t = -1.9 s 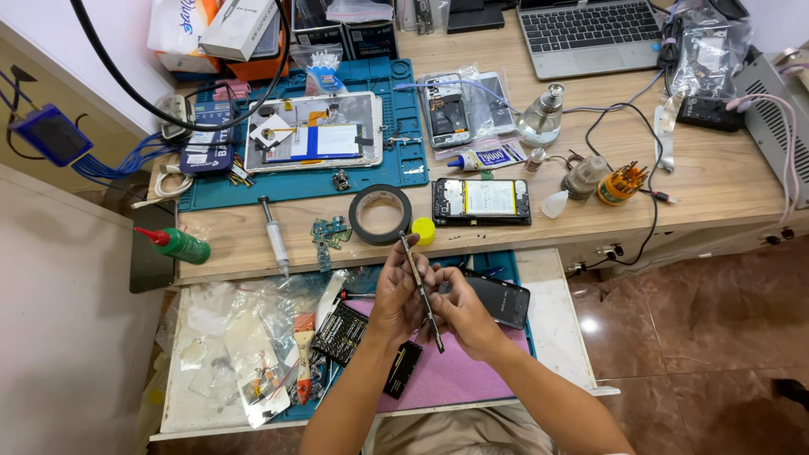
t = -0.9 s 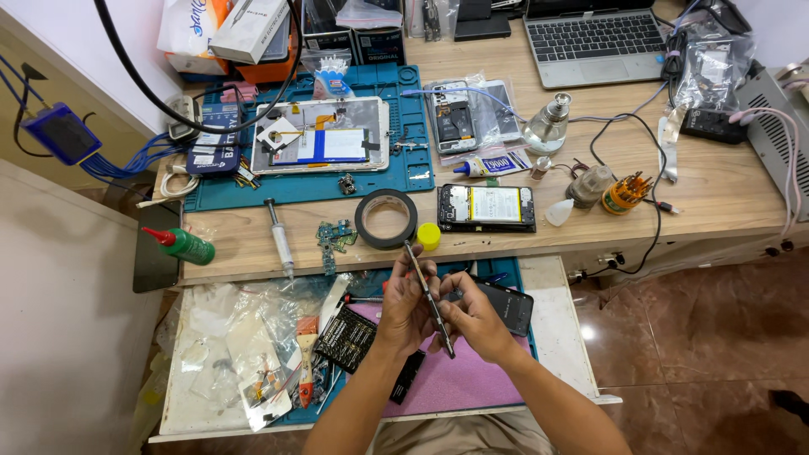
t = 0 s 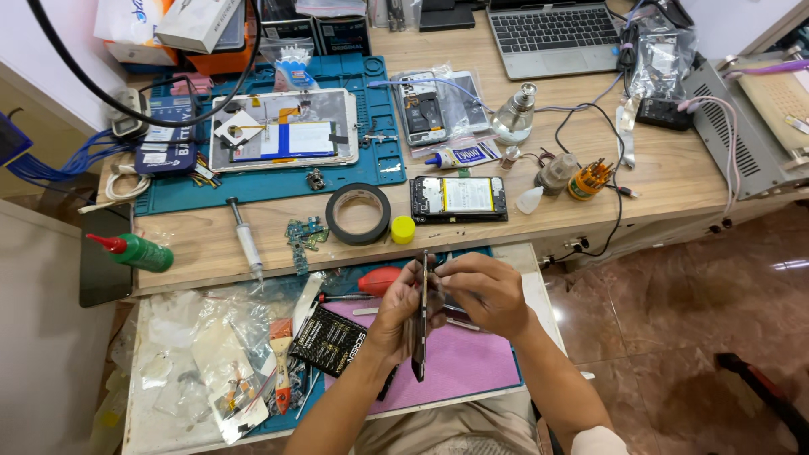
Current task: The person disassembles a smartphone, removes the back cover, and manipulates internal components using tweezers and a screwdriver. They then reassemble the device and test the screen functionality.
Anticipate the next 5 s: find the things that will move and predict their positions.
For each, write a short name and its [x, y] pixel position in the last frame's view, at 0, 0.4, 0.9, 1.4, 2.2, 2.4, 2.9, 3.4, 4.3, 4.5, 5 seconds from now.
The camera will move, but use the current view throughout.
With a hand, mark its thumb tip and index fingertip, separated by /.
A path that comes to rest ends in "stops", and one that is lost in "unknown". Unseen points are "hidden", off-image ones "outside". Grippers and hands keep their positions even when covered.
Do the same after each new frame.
black smartphone with exposed internals: [421, 315] [434, 326] [438, 333] [442, 337] [436, 326] [438, 327] [437, 328] [441, 329] [445, 334] stops
left hand: [419, 293]/[427, 263] [441, 307]/[449, 279] [449, 319]/[460, 280] [454, 324]/[465, 286] [445, 305]/[450, 271] [447, 309]/[451, 274] [451, 309]/[455, 273] [462, 339]/[455, 275] [466, 354]/[462, 272] stops
right hand: [441, 280]/[439, 284] [458, 290]/[453, 297] [466, 304]/[462, 311] [468, 311]/[469, 318] [455, 314]/[445, 321] [458, 318]/[449, 323] [461, 320]/[456, 327] [465, 311]/[462, 318] [474, 325]/[472, 334] [474, 330]/[471, 336] [473, 332]/[471, 338]

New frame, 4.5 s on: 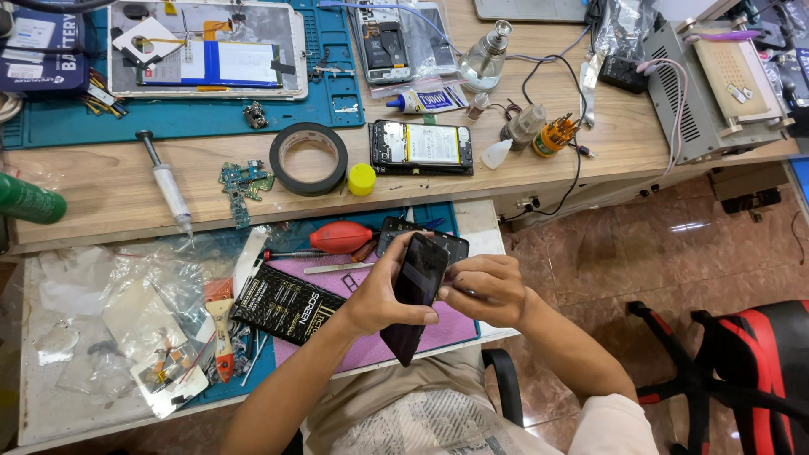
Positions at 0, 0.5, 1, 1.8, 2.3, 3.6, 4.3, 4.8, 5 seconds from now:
black smartphone with exposed internals: [415, 297] [416, 297] [419, 300] [419, 301] [420, 303] [420, 302] [406, 279] [403, 265] [408, 301]
left hand: [435, 319]/[430, 230] [435, 321]/[431, 230] [440, 325]/[438, 235] [441, 324]/[440, 233] [444, 327]/[443, 234] [441, 325]/[441, 233] [434, 285]/[407, 224] [357, 277]/[374, 219] [271, 249]/[317, 198]
right hand: [447, 291]/[443, 298] [446, 293]/[443, 300] [448, 289]/[453, 293] [449, 288]/[452, 294] [452, 293]/[453, 294] [450, 293]/[448, 294] [433, 311]/[434, 286] [422, 288]/[422, 272] [439, 305]/[431, 302]

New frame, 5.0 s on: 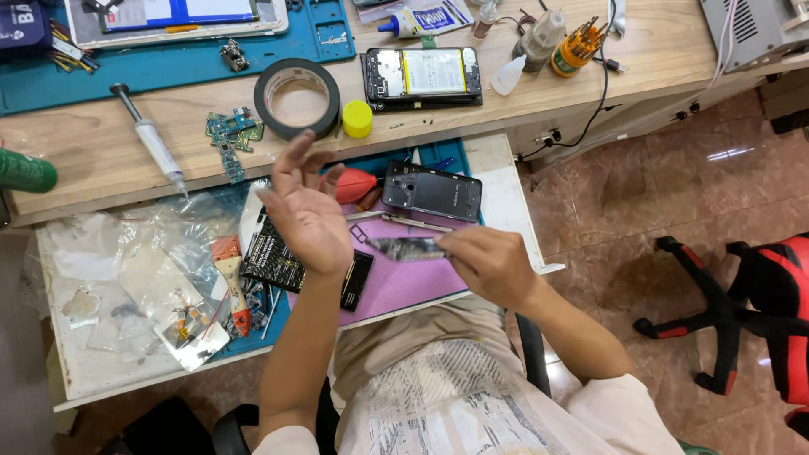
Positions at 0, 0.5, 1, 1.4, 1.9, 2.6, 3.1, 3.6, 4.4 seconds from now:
black smartphone with exposed internals: [417, 248] [426, 266] stops
tiny thin phone component: [397, 125] [397, 125] [397, 125] [397, 125] [396, 146] [394, 177] [395, 185] [398, 188] [405, 197]
left hand: [258, 197]/[303, 139] [253, 180]/[288, 146] [269, 172]/[295, 144] [322, 171]/[317, 150] [343, 169]/[336, 150] [392, 181]/[390, 169] [385, 187]/[387, 183] [392, 190]/[392, 183] [415, 197]/[402, 197]
right hand: [448, 248]/[439, 246] [439, 274]/[437, 269] [443, 272]/[439, 265] [409, 129]/[410, 126] [403, 125]/[407, 128] [407, 172]/[407, 172] [412, 172]/[409, 175] [417, 170]/[414, 176] [418, 182]/[414, 187]

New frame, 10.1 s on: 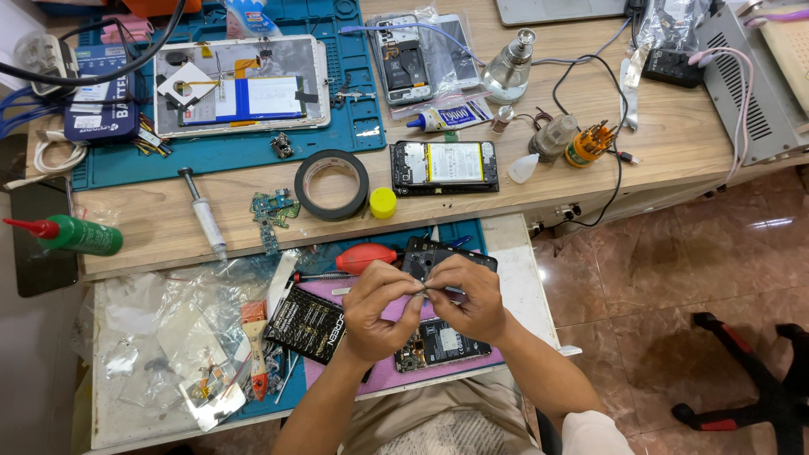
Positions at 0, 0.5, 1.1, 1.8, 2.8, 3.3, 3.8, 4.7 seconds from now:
left hand: [423, 291]/[422, 289] [419, 289]/[419, 289] [413, 284]/[415, 288] [408, 281]/[411, 280] [412, 279]/[415, 276] stops

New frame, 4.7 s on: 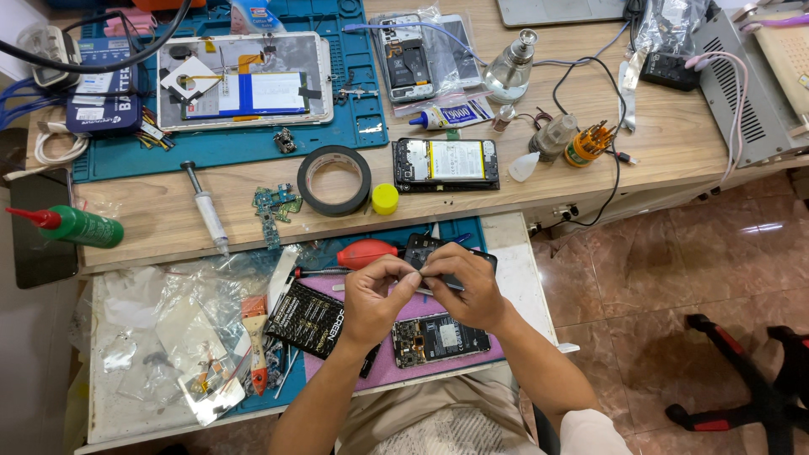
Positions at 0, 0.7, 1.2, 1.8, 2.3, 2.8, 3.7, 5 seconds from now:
left hand: [419, 275]/[420, 274] [421, 272]/[420, 271] [423, 274]/[423, 275] [415, 269]/[414, 268] [408, 266]/[407, 265] [407, 269]/[404, 266] [415, 269]/[416, 266] [409, 276]/[413, 277]
right hand: [426, 276]/[422, 271] [430, 270]/[429, 271] [433, 269]/[431, 273] [440, 259]/[440, 264] [423, 268]/[425, 280] [411, 279]/[414, 280] [425, 269]/[421, 265] [421, 270]/[415, 271]

